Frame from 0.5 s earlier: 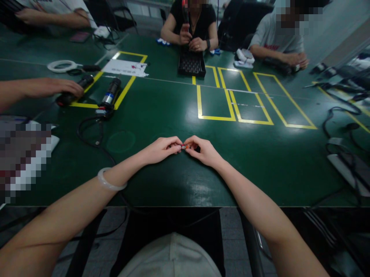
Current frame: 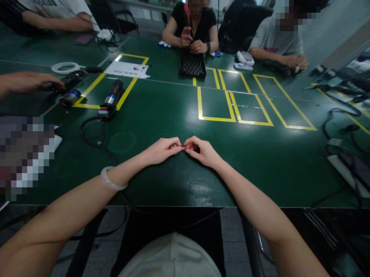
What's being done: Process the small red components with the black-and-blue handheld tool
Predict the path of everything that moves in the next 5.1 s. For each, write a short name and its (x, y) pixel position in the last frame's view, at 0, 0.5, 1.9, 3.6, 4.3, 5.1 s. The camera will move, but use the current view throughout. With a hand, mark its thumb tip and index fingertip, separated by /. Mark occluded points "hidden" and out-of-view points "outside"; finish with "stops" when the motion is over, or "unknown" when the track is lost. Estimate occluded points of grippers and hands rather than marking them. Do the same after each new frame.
black-and-blue corded handheld tool: (112, 98) (112, 98) (112, 98) (146, 106) (191, 128) (192, 128)
left hand: (184, 149)/(179, 152) (184, 148)/(183, 149) (184, 144)/(181, 150) (149, 127)/(142, 113) (185, 150)/(186, 134) (190, 144)/(188, 130)
right hand: (187, 151)/(185, 147) (188, 150)/(187, 145) (185, 150)/(185, 147) (188, 149)/(188, 144) (189, 145)/(190, 145) (193, 144)/(187, 140)

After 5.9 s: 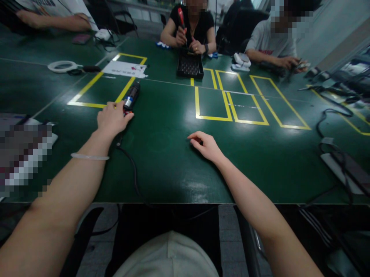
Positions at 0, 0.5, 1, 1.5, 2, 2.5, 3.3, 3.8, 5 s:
black-and-blue corded handheld tool: (129, 99) (110, 96) (111, 94) (110, 97) (110, 97) (110, 97) (110, 97) (110, 97) (130, 103)
small red component: (137, 119) (112, 109) (106, 103) (179, 143) (182, 146) stops
left hand: (135, 112)/(124, 104) (116, 112)/(105, 103) (113, 105)/(109, 101) (181, 144)/(186, 131) (182, 148)/(188, 133) (181, 148)/(181, 143) (182, 145)/(181, 142) (181, 142)/(180, 142) (138, 123)/(130, 109)
right hand: (192, 141)/(188, 141) (191, 142)/(188, 142) (190, 142)/(187, 142) (183, 150)/(181, 142) (183, 150)/(183, 148) (184, 147)/(185, 145) stops

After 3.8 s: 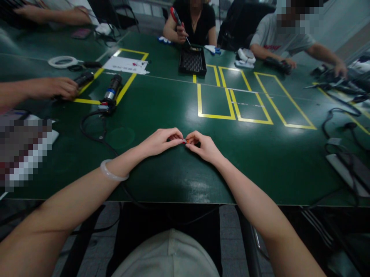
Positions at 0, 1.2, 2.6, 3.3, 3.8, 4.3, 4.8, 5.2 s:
black-and-blue corded handheld tool: (111, 93) (131, 100) (189, 127) (189, 125) (158, 107) (111, 90) (106, 89) (106, 90)
small red component: (185, 142) (185, 142) (185, 142) (183, 139) (154, 120) (110, 104) (108, 101) (108, 101)
left hand: (182, 141)/(182, 140) (139, 121)/(131, 106) (181, 148)/(184, 131) (184, 143)/(183, 129) (158, 123)/(151, 111) (119, 103)/(105, 96) (114, 105)/(107, 99) (116, 107)/(107, 100)

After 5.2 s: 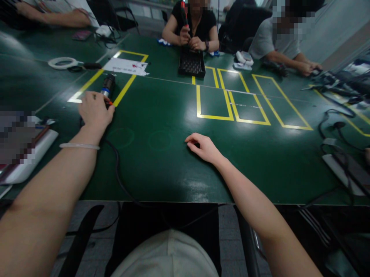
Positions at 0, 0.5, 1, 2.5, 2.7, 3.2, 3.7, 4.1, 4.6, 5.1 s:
black-and-blue corded handheld tool: (106, 91) (107, 91) (107, 92) (107, 92) (107, 92) (107, 92) (107, 92) (107, 92) (105, 92) (128, 102)
small red component: (108, 102) (102, 98) (158, 122) (184, 144) (185, 142) stops
left hand: (116, 107)/(107, 101) (107, 101)/(101, 99) (158, 122)/(158, 120) (185, 147)/(189, 137) (184, 149)/(188, 137) (185, 143)/(186, 140) (186, 141)/(184, 140) (165, 122)/(165, 118) (116, 109)/(101, 102) unknown

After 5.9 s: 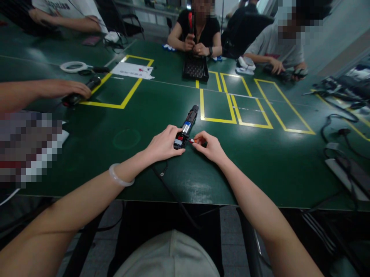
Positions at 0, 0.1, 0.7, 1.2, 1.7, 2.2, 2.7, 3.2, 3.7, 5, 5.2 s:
black-and-blue corded handheld tool: (187, 127) (188, 128) (190, 128) (190, 127) (168, 114) (122, 97) stops
small red component: (192, 141) (191, 143) (188, 144) (188, 141) (163, 128) (118, 110) (116, 106) (154, 115) (185, 149) (188, 144) (188, 145)
left hand: (183, 150)/(182, 132) (184, 151)/(185, 133) (187, 150)/(186, 132) (189, 144)/(185, 130) (168, 130)/(161, 116) (126, 112)/(115, 102) (121, 111)/(111, 106) (153, 117)/(156, 113) (186, 151)/(193, 138) (187, 151)/(188, 145) (186, 150)/(187, 144)
right hand: (194, 145)/(195, 142) (193, 147)/(195, 144) (191, 148)/(191, 144) (195, 144)/(191, 141) (199, 141)/(195, 139) (198, 142)/(195, 141) (197, 142)/(194, 142) (196, 143)/(193, 142) (187, 152)/(186, 148) (190, 146)/(190, 143) (191, 146)/(189, 143)

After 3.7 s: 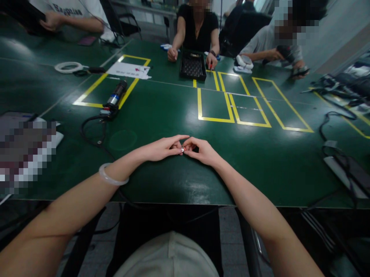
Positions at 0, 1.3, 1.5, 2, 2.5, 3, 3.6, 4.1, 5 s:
black-and-blue corded handheld tool: (114, 99) (114, 99) (114, 99) (114, 99) (114, 99) (114, 99) (114, 99) (115, 99) (127, 105)
left hand: (183, 151)/(190, 138) (184, 151)/(185, 145) (183, 151)/(184, 144) (183, 147)/(184, 144) (182, 144)/(183, 146) (183, 147)/(183, 146) (155, 122)/(153, 114) (123, 116)/(110, 112) (136, 124)/(125, 109)

